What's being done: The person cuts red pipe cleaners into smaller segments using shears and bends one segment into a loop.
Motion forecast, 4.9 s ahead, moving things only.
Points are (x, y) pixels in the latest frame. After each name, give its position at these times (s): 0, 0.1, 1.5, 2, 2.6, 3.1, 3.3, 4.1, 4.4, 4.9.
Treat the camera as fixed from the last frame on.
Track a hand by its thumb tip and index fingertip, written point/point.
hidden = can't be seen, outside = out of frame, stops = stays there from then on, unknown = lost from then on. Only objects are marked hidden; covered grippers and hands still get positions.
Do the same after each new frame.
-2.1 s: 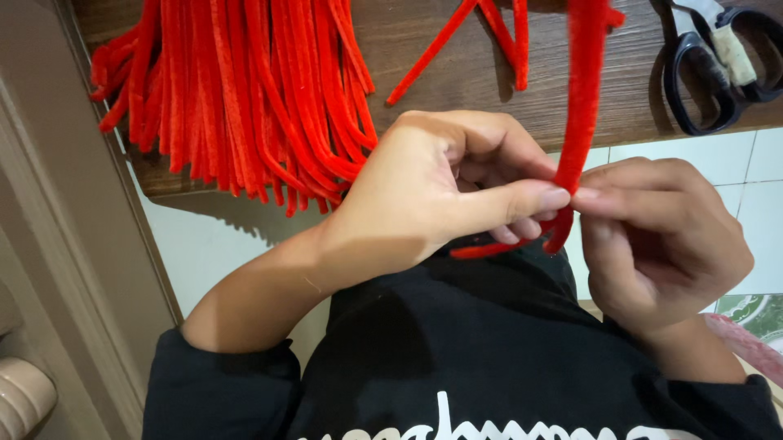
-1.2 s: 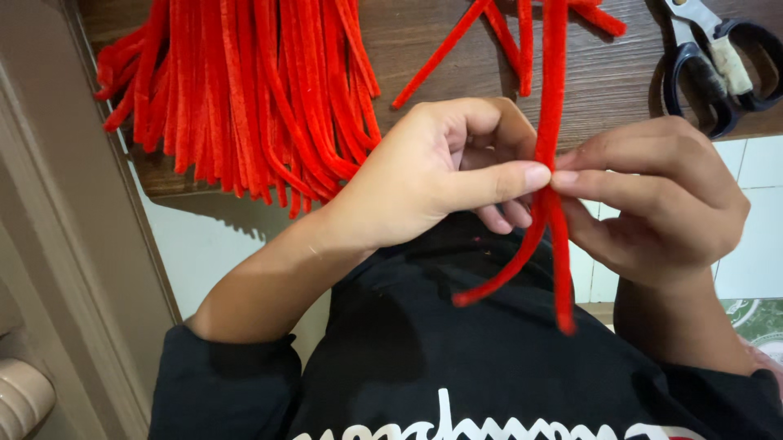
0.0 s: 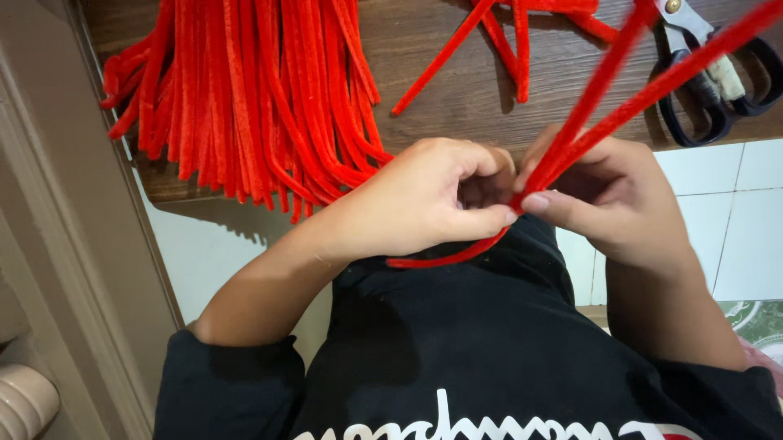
short red pipe cleaner: (655, 92) (651, 83) (667, 86) (660, 73) (634, 100) (626, 115) (624, 104) (647, 73) (635, 87) (635, 56)
red pipe cleaner: (551, 153) (552, 152) (553, 147) (574, 146) (577, 151) (567, 162) (566, 152) (555, 134) (552, 133) (520, 139)
left hand: (513, 218)/(505, 217) (519, 219)/(503, 218) (530, 234)/(514, 235) (536, 231)/(512, 234) (525, 225)/(509, 227) (515, 222)/(502, 221) (513, 210)/(504, 210) (501, 186)/(494, 190) (502, 181)/(495, 186) (497, 175)/(492, 176)
right hand: (522, 204)/(523, 192) (524, 200)/(524, 189) (620, 126)/(577, 134) (638, 86)/(616, 69) (717, 8)/outside (721, 33)/(711, 21) (727, 9)/(665, 31) outside/(697, 1) outside/(696, 0) outside/(701, 2)

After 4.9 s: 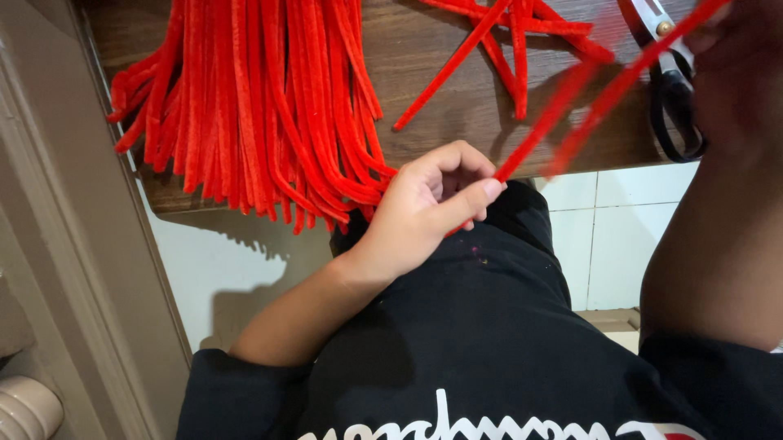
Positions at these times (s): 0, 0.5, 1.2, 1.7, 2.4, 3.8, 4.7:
black-handled shears: (673, 67) (693, 68) (704, 161) (605, 189) (582, 192) hidden (767, 35)
short red pipe cleaner: (630, 76) (538, 27) (538, 27) (538, 27) (538, 27) outside (544, 168)
red pipe cleaner: (520, 153) (524, 115) (551, 95) (575, 131) (542, 146) (401, 15) outside
left hand: (498, 187)/(493, 188) (496, 160)/(490, 162) (516, 126)/(516, 123) (541, 155)/(540, 154) (524, 171)/(520, 166) outside (533, 207)/(520, 208)
right hand: (717, 5)/(692, 21) (674, 107)/(719, 81) (697, 205)/(711, 171) (584, 264)/(613, 191) (568, 252)/(602, 211) unknown

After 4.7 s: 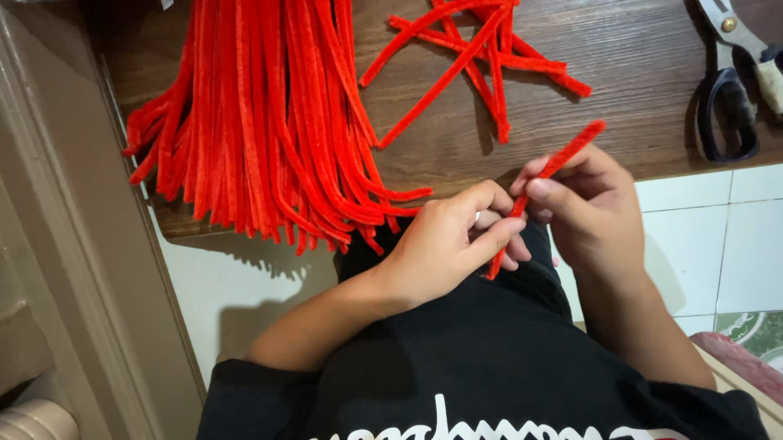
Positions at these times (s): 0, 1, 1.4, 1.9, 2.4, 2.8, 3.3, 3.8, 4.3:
short red pipe cleaner: (533, 186) (555, 177) (563, 168) (584, 184) (530, 211) (506, 201) (520, 194) (459, 110) (454, 112)
red pipe cleaner: hidden hidden hidden (339, 41) (421, 85) (460, 102) (530, 115) (441, 93) (438, 95)
left hand: (522, 225)/(510, 226) (504, 251)/(507, 252) (499, 249)/(495, 243) (366, 80)/(330, 94) (447, 179)/(468, 168) (491, 226)/(503, 227) (506, 241)/(531, 248) (487, 175)/(504, 166) (490, 177)/(497, 163)
right hand: (532, 184)/(534, 169) (618, 88)/(607, 106) (599, 124)/(601, 114) (619, 152)/(625, 146) (553, 174)/(552, 164) (519, 162)/(521, 164) (544, 141)/(542, 143) (519, 206)/(525, 192) (510, 208)/(508, 191)

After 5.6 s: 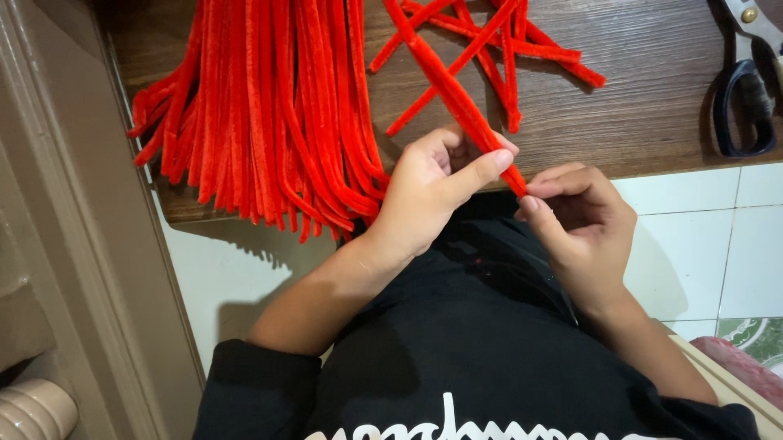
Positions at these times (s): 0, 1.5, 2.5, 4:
black-handled shears: (752, 59) (752, 59) (752, 59) (770, 180)
short red pipe cleaner: (469, 116) (517, 161) (527, 175) (463, 198)
red pipe cleaner: (447, 92) (466, 104) (490, 109) (534, 131)
left hand: (506, 157)/(509, 145) (493, 120)/(508, 119) (520, 130)/(531, 126) (529, 144)/(539, 166)
right hand: (524, 197)/(536, 194) (563, 232)/(576, 233) (544, 238)/(556, 238) (740, 257)/(730, 242)

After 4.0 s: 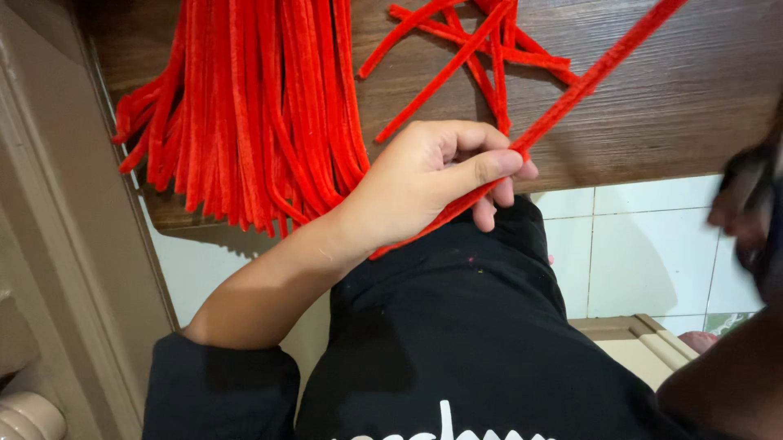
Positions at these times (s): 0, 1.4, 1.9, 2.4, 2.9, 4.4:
black-handled shears: (756, 196) (546, 232) (672, 99) (679, 75) stops
short red pipe cleaner: (453, 210) (452, 230) (466, 242) (496, 188) (510, 176) (490, 146)
red pipe cleaner: (524, 144) (464, 220) (458, 246) (492, 208) (492, 197) (434, 64)
left hand: (518, 158)/(529, 179) (504, 195)/(511, 213) (502, 188)/(516, 188) (482, 141)/(494, 129) (486, 125)/(497, 127) (331, 101)/(322, 111)
right hand: (726, 265)/(718, 249) (546, 265)/(533, 222) (670, 138)/(702, 71) (513, 212)/(520, 217) (518, 213)/(507, 213) (513, 211)/(510, 183)

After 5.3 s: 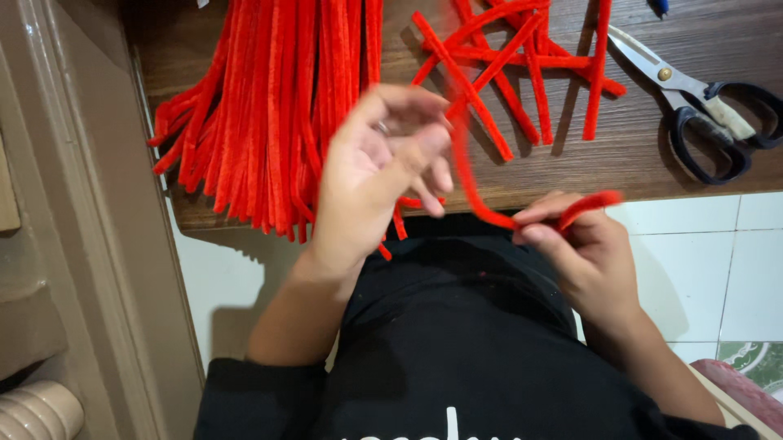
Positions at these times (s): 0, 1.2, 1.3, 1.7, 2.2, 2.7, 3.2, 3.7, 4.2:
short red pipe cleaner: (577, 208) (558, 225) (562, 242) (760, 187) (763, 175) (577, 159) (559, 159) (572, 139) (576, 137)
long red pipe cleaner: (460, 122) (512, 98) (520, 98) (513, 163) (508, 105) (501, 108) (548, 108) (557, 104) (557, 108)
left hand: (446, 143)/(443, 113) (521, 214)/(527, 198) (514, 205)/(526, 193) (309, 122)/(402, 143) (475, 195)/(497, 165) (511, 201)/(527, 191) (503, 212)/(514, 207) (503, 235)/(527, 231) (507, 239)/(518, 254)
right hand: (526, 227)/(519, 221) (527, 240)/(523, 230) (525, 251)/(525, 242) (708, 209)/(717, 194) (764, 177)/(730, 181) (540, 208)/(542, 202) (525, 203)/(533, 203) (535, 189)/(546, 188) (543, 188)/(550, 188)

